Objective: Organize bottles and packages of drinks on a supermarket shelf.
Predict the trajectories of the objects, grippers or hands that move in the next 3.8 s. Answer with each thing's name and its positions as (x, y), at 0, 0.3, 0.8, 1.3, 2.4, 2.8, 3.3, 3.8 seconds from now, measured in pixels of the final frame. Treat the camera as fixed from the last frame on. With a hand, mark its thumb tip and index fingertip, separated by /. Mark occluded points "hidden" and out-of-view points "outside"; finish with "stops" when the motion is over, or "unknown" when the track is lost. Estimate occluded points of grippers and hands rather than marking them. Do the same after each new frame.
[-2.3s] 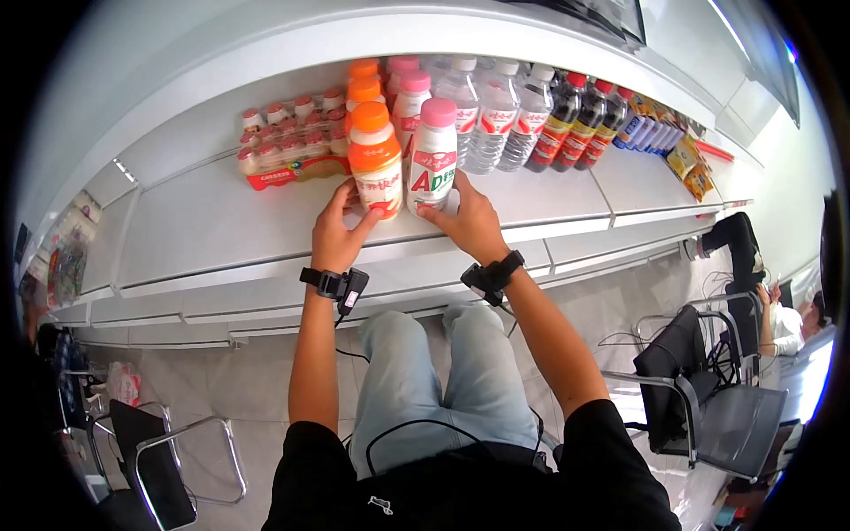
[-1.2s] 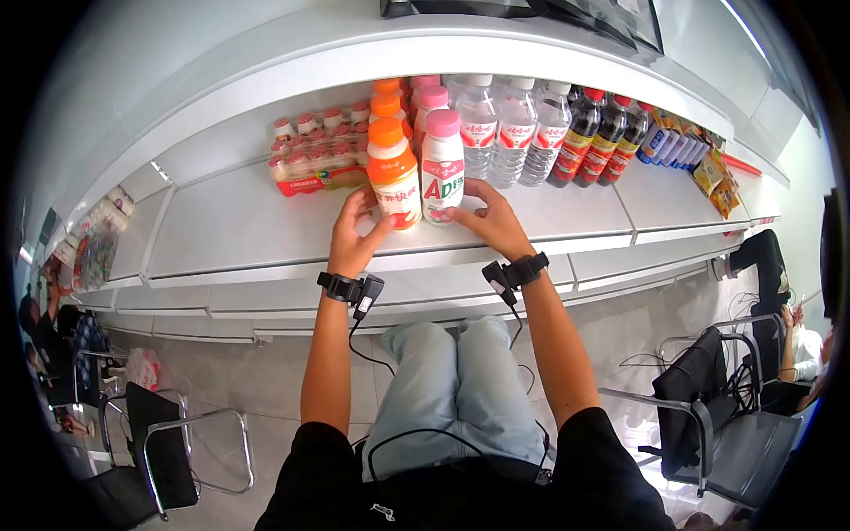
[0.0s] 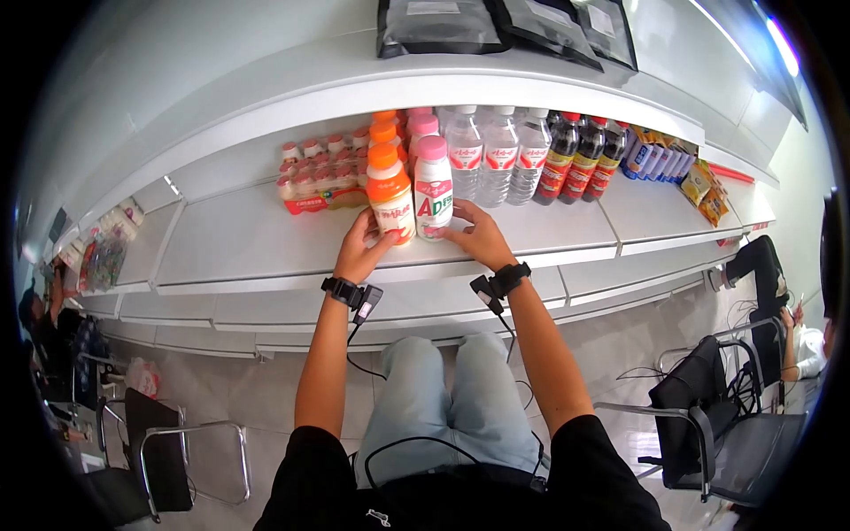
orange-capped drink bottle: (390, 194) (389, 197) (389, 199) (390, 199) (231, 223) (224, 200) (233, 188) (229, 183)
pink-capped AD milk bottle: (433, 189) (433, 191) (433, 194) (434, 195) (257, 214) (249, 190) (248, 182) (244, 178)
left hand: (395, 234)/(383, 204) (393, 235)/(382, 209) (389, 238)/(380, 211) (389, 238)/(379, 212) (236, 255)/(233, 231) (228, 228)/(227, 209) (235, 210)/(229, 200) (231, 208)/(228, 201)
right hand: (441, 232)/(451, 199) (442, 235)/(449, 207) (441, 238)/(447, 212) (436, 240)/(444, 220) (270, 252)/(283, 228) (258, 224)/(271, 203) (262, 211)/(273, 194) (267, 210)/(262, 200)

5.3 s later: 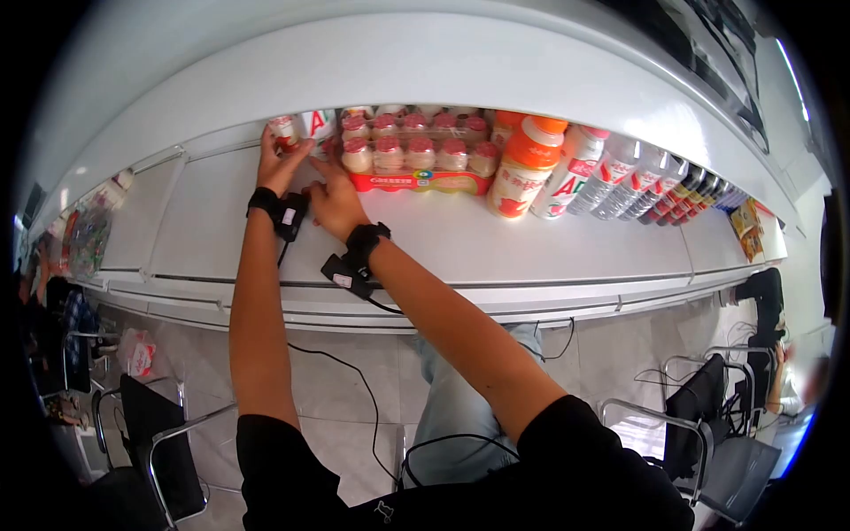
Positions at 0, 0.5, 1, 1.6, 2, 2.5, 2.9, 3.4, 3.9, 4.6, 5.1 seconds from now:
orange-capped drink bottle: (283, 130) (284, 131) (280, 124) (284, 129) (287, 149) (280, 120) stops
orange-capped drink bottle: (526, 167) (526, 167) (526, 167) (526, 167) (526, 167) (526, 167) (533, 165) (530, 167) (537, 175) (558, 197) (542, 204)
pink-capped AD milk bottle: (570, 173) (570, 173) (570, 173) (570, 173) (570, 173) (570, 173) (570, 173) (570, 173) (583, 175) (582, 169) (581, 187)
left hand: (311, 143)/(277, 123) (310, 148)/(275, 121) (313, 142)/(273, 125) (317, 139)/(279, 124) (306, 149)/(274, 131) (376, 195)/(360, 161) (523, 214)/(496, 171) (522, 223)/(489, 177) (538, 229)/(505, 180) (571, 245)/(545, 191) (548, 244)/(534, 202)
right hand: (315, 185)/(310, 162) (312, 186)/(311, 159) (312, 187)/(309, 163) (313, 186)/(306, 164) (318, 197)/(310, 173) (497, 240)/(493, 221) (580, 229)/(589, 205) (573, 242)/(588, 202) (571, 243)/(590, 199) (552, 243)/(583, 188) (563, 241)/(581, 194)

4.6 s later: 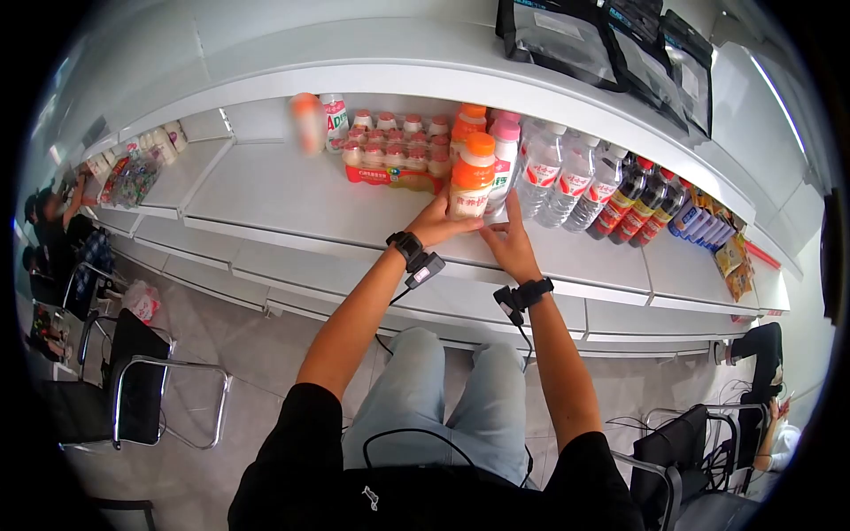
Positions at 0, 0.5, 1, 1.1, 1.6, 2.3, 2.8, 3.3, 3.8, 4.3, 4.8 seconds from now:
orange-capped drink bottle: (471, 179) (466, 189) (463, 189) (460, 186) (456, 183) (457, 183) (456, 183) (456, 182) (408, 180) (314, 171) (288, 158)
pink-capped AD milk bottle: (502, 166) (502, 180) (503, 185) (499, 188) (497, 192) (500, 194) (501, 194) (500, 194) (447, 188) (339, 174) (306, 148)
left hand: (484, 218)/(475, 184) (473, 223)/(470, 195) (468, 223)/(460, 187) (460, 216)/(447, 182) (460, 215)/(448, 180) (461, 215)/(450, 183) (461, 215)/(449, 182) (458, 213)/(445, 180) (410, 214)/(399, 179) (321, 201)/(310, 170) (296, 176)/(281, 157)
right hand: (483, 229)/(513, 188) (491, 226)/(514, 194) (487, 224)/(512, 198) (487, 227)/(512, 201) (486, 233)/(506, 205) (487, 236)/(511, 205) (487, 236)/(511, 205) (488, 236)/(507, 204) (443, 231)/(461, 201) (346, 214)/(365, 185) (315, 183)/(336, 163)

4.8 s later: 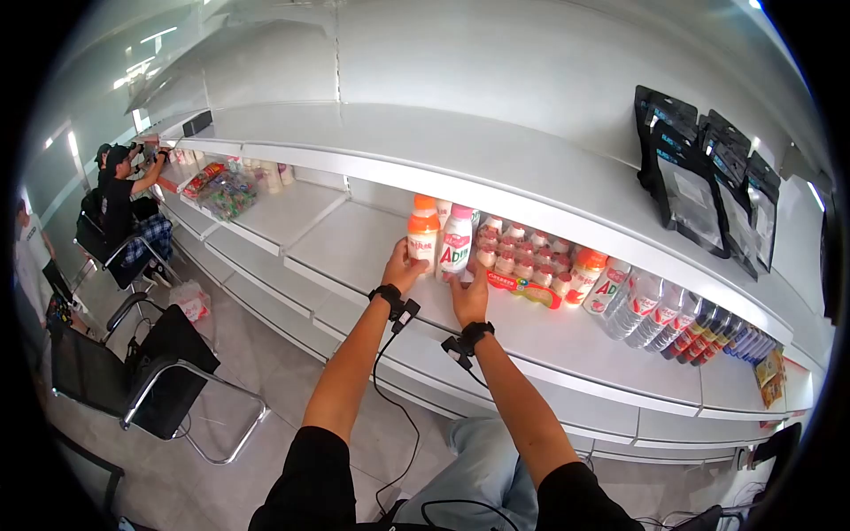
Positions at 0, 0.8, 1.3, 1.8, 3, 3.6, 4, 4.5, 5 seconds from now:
orange-capped drink bottle: (422, 242) (436, 227) (436, 229) (439, 220) stops
pink-capped AD milk bottle: (456, 243) (465, 232) (473, 230) stops
orange-capped drink bottle: (583, 277) (583, 277) (583, 277) (583, 277) hidden (591, 298) (593, 318) (599, 331) (586, 311)
pink-capped AD milk bottle: (607, 287) (607, 287) (607, 287) (607, 287) (609, 291) (613, 293) (624, 317) (619, 320) (616, 319)
left hand: (427, 261)/(412, 236) (436, 245)/(424, 233) (437, 250)/(416, 232) (566, 285)/(560, 254) (631, 266)/(647, 235) (639, 280)/(651, 247) (640, 297)/(632, 277) (641, 304)/(642, 279) (579, 340)/(571, 303)
right hand: (449, 275)/(471, 261) (452, 272)/(459, 255) (459, 295)/(456, 285) (581, 319)/(604, 307) (577, 305)/(604, 294) (580, 311)/(609, 300) (595, 342)/(627, 319) (596, 348)/(617, 326) (599, 349)/(614, 328)

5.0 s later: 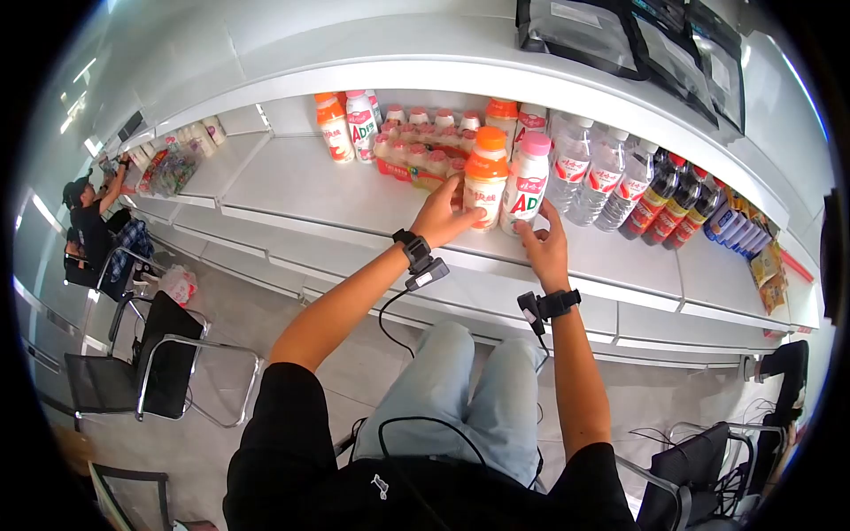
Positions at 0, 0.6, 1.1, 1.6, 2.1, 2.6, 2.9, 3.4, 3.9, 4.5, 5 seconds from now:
orange-capped drink bottle: (485, 179) (380, 185) (314, 157) (325, 143) stops
pink-capped AD milk bottle: (526, 185) (417, 185) (334, 154) (348, 138) stops
orange-capped drink bottle: (501, 114) (501, 114) (501, 114) (501, 114) (501, 114) (501, 114) (501, 114) (500, 144) (501, 164) (484, 183) (452, 193)
pink-capped AD milk bottle: (533, 119) (533, 119) (533, 119) (533, 119) (533, 119) (533, 119) (533, 119) (528, 150) (537, 158) (529, 194) (494, 197)
left hand: (485, 214)/(471, 175) (381, 218)/(372, 186) (317, 185)/(308, 166) (328, 169)/(321, 154) (365, 186)/(363, 166) (494, 111)/(490, 95) (506, 101)/(502, 87) (529, 110)/(524, 93) (550, 145)/(545, 112) (510, 163)/(490, 120) (452, 222)/(437, 178)
right hand: (520, 225)/(538, 199) (421, 229)/(443, 204) (344, 194)/(362, 178) (352, 194)/(360, 164) (456, 201)/(460, 184) (488, 193)/(505, 171) (485, 191)/(498, 172) (484, 190)/(496, 173) (501, 202)/(528, 188) (513, 227)/(544, 202) (486, 230)/(514, 203)

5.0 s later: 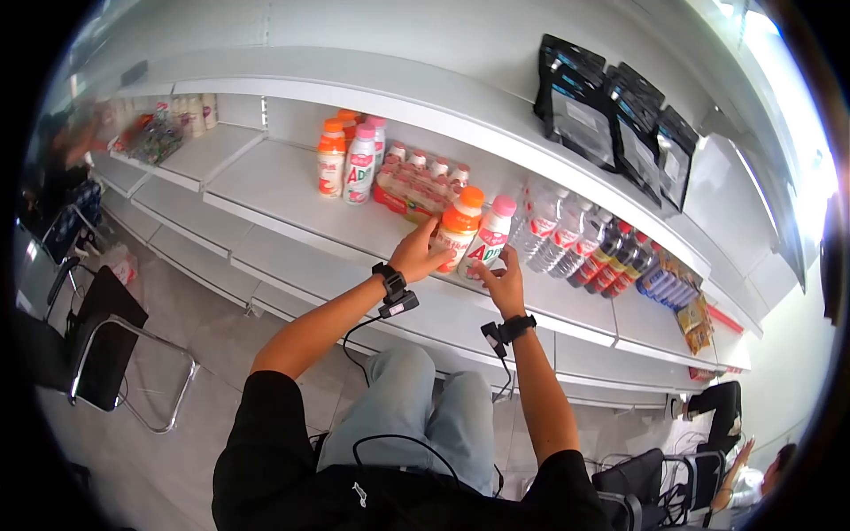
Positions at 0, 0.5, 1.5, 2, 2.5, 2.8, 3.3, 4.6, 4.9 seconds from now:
orange-capped drink bottle: (457, 230) (330, 191) (321, 174) stops
pink-capped AD milk bottle: (487, 239) (359, 200) (341, 173) (346, 177) stops
red-wrapped pack of small yogurt bottles: (409, 199) (409, 199) (409, 199) (409, 199) (409, 199) (409, 199) (428, 214) (476, 220) (476, 220)
left hand: (452, 254)/(443, 216) (326, 214)/(313, 184) (311, 199)/(308, 179) (320, 204)/(312, 180) (320, 204)/(312, 179) (330, 217)/(323, 199) (445, 199)/(444, 182) (444, 155)/(442, 140) (452, 160)/(451, 146)
right hand: (476, 264)/(497, 246) (348, 229)/(376, 207) (332, 202)/(360, 183) (357, 222)/(381, 198) (357, 220)/(370, 194) (418, 237)/(433, 212) (455, 248)/(454, 236) (461, 250)/(458, 254) (457, 245)/(455, 253)

